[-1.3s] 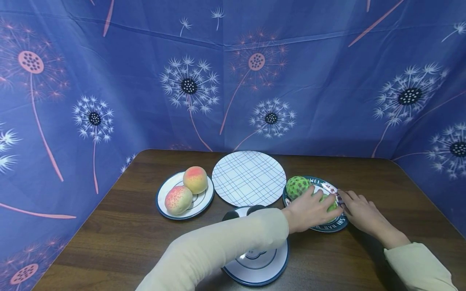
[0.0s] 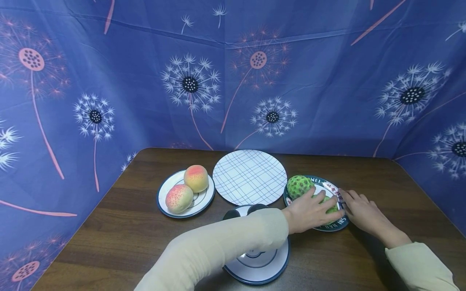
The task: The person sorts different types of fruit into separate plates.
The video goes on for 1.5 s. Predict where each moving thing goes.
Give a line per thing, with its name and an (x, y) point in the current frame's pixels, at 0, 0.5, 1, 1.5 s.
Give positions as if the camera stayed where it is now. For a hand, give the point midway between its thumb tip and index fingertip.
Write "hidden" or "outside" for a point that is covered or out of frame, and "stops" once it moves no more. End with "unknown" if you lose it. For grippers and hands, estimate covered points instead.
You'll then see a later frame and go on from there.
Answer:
left hand: (335, 220) (328, 212) (310, 197) unknown

